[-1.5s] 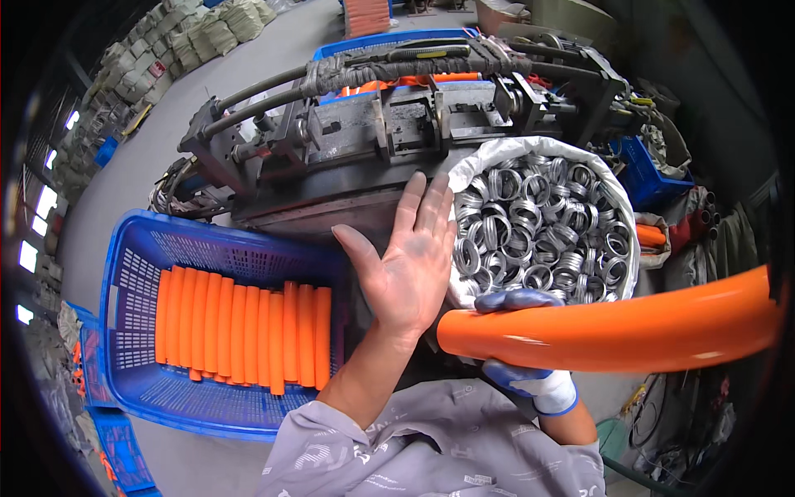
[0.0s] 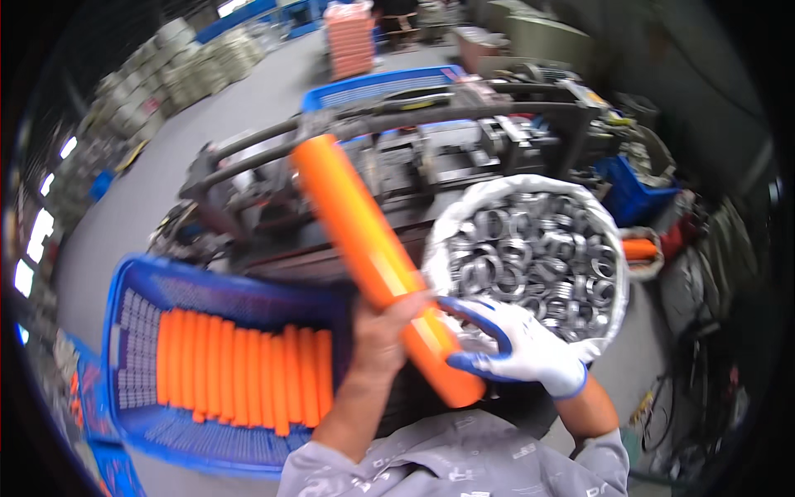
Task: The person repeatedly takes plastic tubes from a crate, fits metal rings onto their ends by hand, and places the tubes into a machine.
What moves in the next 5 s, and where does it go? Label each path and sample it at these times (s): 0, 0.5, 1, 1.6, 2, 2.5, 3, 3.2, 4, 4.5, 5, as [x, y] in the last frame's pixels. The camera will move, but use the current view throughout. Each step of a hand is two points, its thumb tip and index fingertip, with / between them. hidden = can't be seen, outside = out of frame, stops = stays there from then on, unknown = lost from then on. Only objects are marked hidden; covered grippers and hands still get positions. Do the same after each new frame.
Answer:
orange plastic tube: [379, 267] [386, 262] [454, 280] [449, 316] [457, 329] [457, 330] [460, 322] [355, 281] [460, 300] [460, 293] [446, 217]
threaded metal ring: hidden hidden [562, 278] [572, 298] [593, 320] [580, 312] [534, 306] [198, 149] [296, 275] [292, 268] [334, 234]
threaded metal ring: hidden hidden hidden hidden hidden hidden hidden [578, 278] [559, 309] [555, 303] [557, 211]
left hand: [419, 299]/[411, 266] [404, 320]/[382, 284] [416, 316]/[415, 273] [404, 336]/[420, 294] [409, 339]/[430, 300] [415, 338]/[437, 300] [416, 334]/[424, 294] [349, 301]/[338, 247] [384, 292]/[405, 276] [399, 290]/[413, 272] [394, 210]/[406, 204]
right hand: [457, 364]/[453, 302] [505, 221]/[531, 192] [549, 282]/[537, 281] [544, 317]/[543, 285] [564, 316]/[539, 276] [526, 318]/[544, 271] [579, 282]/[585, 256] [568, 288]/[573, 270] [550, 329]/[544, 269] [543, 295]/[531, 280] [551, 286]/[561, 265]

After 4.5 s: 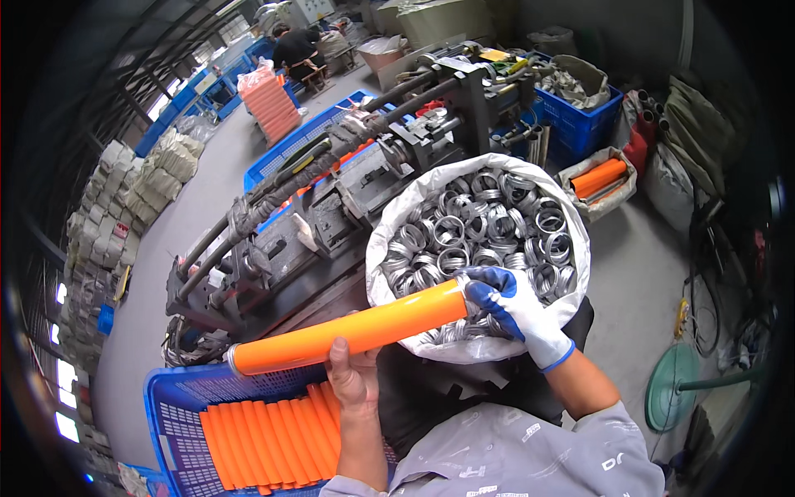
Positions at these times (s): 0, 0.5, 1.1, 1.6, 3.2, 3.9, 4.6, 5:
orange plastic tube: [350, 333] [340, 263] [323, 208] stops
orange plastic tube: hidden hidden hidden hidden [367, 411] [272, 348] [371, 350] [375, 346]
threaded metal ring: [232, 360] [263, 318] [262, 260] stops
threaded metal ring: [468, 294] [425, 209] [385, 158] [378, 167] stops
threaded metal ring: hidden hidden hidden hidden hidden [477, 256] [464, 290] [453, 283]
left hand: [335, 339]/[345, 318] [313, 271]/[325, 259] [318, 196]/[328, 202] [344, 244]/[339, 246] [373, 425]/[370, 435] [313, 355]/[297, 349] [359, 369]/[353, 335] [368, 363]/[355, 330]
right hand: [466, 287]/[457, 275] [482, 268]/[489, 241] [479, 277]/[486, 252] [484, 284]/[491, 244] [525, 263]/[531, 233] [482, 246]/[470, 225] [452, 313]/[447, 250] [446, 299]/[441, 244]

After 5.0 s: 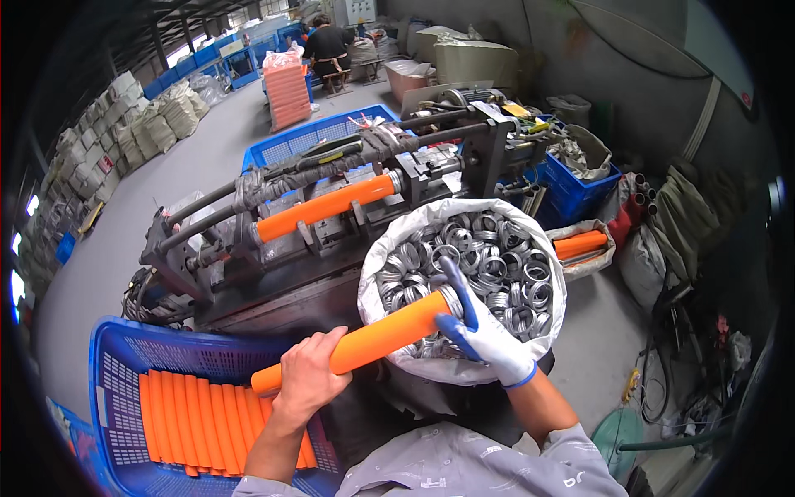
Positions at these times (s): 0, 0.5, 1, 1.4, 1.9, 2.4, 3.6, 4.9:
orange plastic tube: [358, 347] [287, 343] [322, 338] [338, 329] [349, 313] [334, 207] stops
threaded metal ring: [451, 303] [169, 353] [198, 352] [207, 338] [241, 325] [238, 237] [251, 234] [257, 232]
threaded metal ring: hidden hidden [439, 314] [450, 312] [478, 288] [429, 182] [405, 182] [397, 182]
left hand: [347, 362]/[342, 327] [270, 352]/[275, 328] [297, 343]/[303, 324] [300, 334]/[309, 315] [294, 317]/[314, 300] [311, 209]/[318, 206] [323, 201]/[326, 208] [324, 439]/[306, 439]
right hand: [445, 315]/[446, 266] [419, 330]/[419, 320] [440, 311]/[437, 301] [441, 300]/[435, 303] [443, 328]/[452, 262] [466, 304]/[472, 283] [462, 323]/[470, 286] [521, 309]/[527, 292]

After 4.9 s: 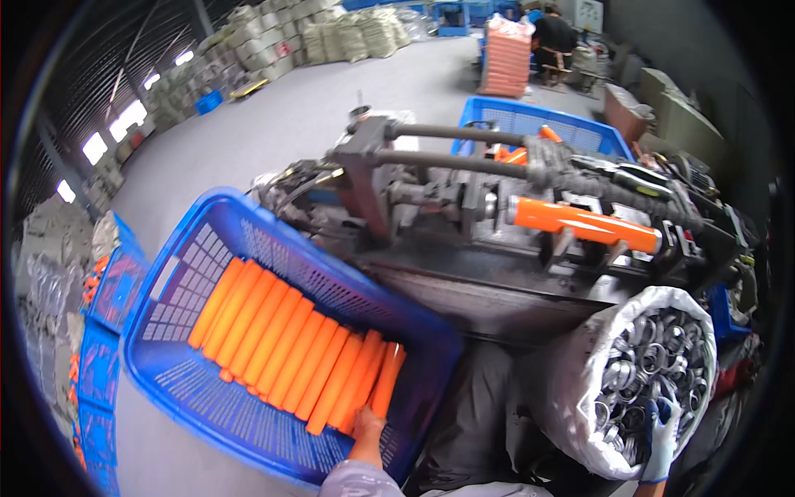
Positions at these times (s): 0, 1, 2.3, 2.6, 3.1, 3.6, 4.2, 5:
orange plastic tube: [384, 388] [608, 423] [556, 420] [584, 390] [602, 390] [608, 385] [592, 360] [563, 216]
threaded metal ring: hidden [703, 417] [377, 279] [443, 357] [472, 356] [490, 353] [477, 347] [470, 198]
threaded metal ring: hidden hidden [655, 347] [675, 403] [692, 411] [698, 412] [696, 384] [644, 238]
left hand: [383, 422]/[363, 411] [545, 418]/[577, 382] [486, 383]/[507, 345] [512, 360]/[529, 345] [539, 362]/[552, 347] [549, 355]/[560, 346] [532, 328]/[546, 322] [549, 196]/[546, 207]
right hand: [647, 410]/[661, 398] [665, 406]/[652, 364] [639, 361]/[648, 315] [655, 414]/[654, 363] [656, 410]/[661, 353] [645, 400]/[673, 353] [657, 401]/[671, 360] [632, 397]/[644, 373]

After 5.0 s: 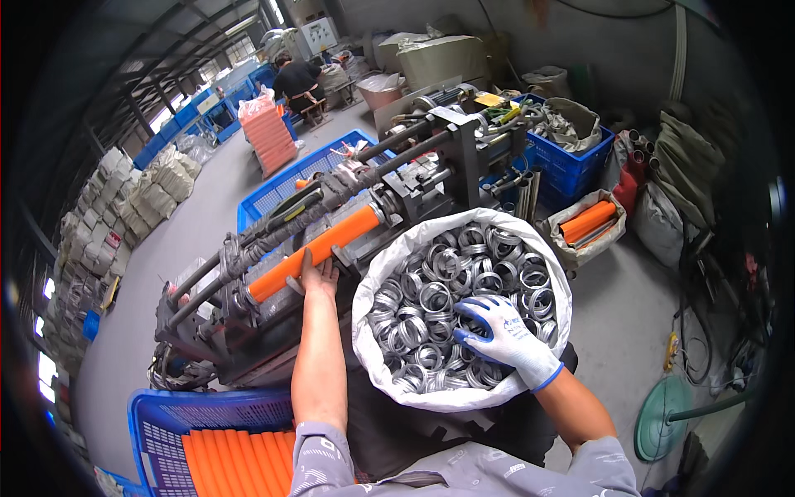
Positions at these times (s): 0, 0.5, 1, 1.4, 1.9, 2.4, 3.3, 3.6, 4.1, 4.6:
orange plastic tube: hidden hidden [291, 468] [310, 474] [309, 447] [248, 387] [333, 401] [331, 399] [345, 396] [341, 394]
left hand: [301, 246]/[315, 249] [307, 246]/[320, 250] [313, 357]/[315, 355] [333, 480]/[313, 486] [352, 448]/[339, 455] [288, 393]/[267, 384] [340, 413]/[338, 377] [343, 407]/[342, 372] stops
right hand: [458, 335]/[459, 307] [464, 349]/[467, 310] [504, 328]/[492, 315] [520, 315]/[497, 288] [496, 313]/[490, 297] [474, 308]/[462, 305] [445, 368]/[436, 329] [447, 362]/[438, 329] [444, 376]/[435, 321] [440, 350]/[430, 318]

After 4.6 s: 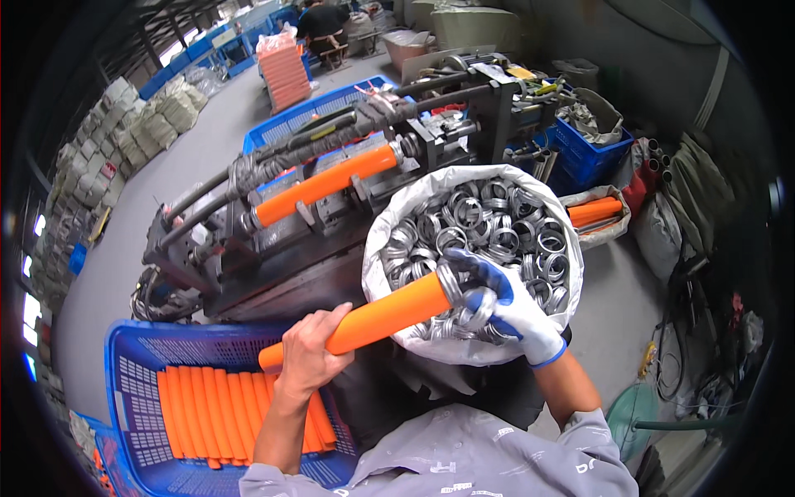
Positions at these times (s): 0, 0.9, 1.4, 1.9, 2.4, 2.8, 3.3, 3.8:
orange plastic tube: [360, 326] [336, 314] [338, 313] [341, 246] [367, 245] [355, 306] [340, 293] [336, 208]
threaded metal ring: [448, 286] [197, 322] [200, 321] [239, 282] [244, 252] [229, 324] [247, 326] [238, 254]
threaded metal ring: [478, 311] [456, 296] [450, 294] [414, 221] [449, 247] [457, 283] [421, 260] [411, 176]
left hand: [347, 343]/[348, 306] [297, 322]/[307, 297] [317, 317]/[317, 296] [297, 249]/[316, 239] [311, 255]/[327, 235] [329, 323]/[324, 290] [300, 307]/[311, 284] [307, 215]/[318, 204]
right hand: [464, 293]/[453, 260] [475, 317]/[463, 261] [465, 291]/[449, 271] [488, 268]/[491, 246] [482, 298]/[489, 234] [453, 292]/[467, 239] [481, 273]/[482, 224] [490, 272]/[497, 249]

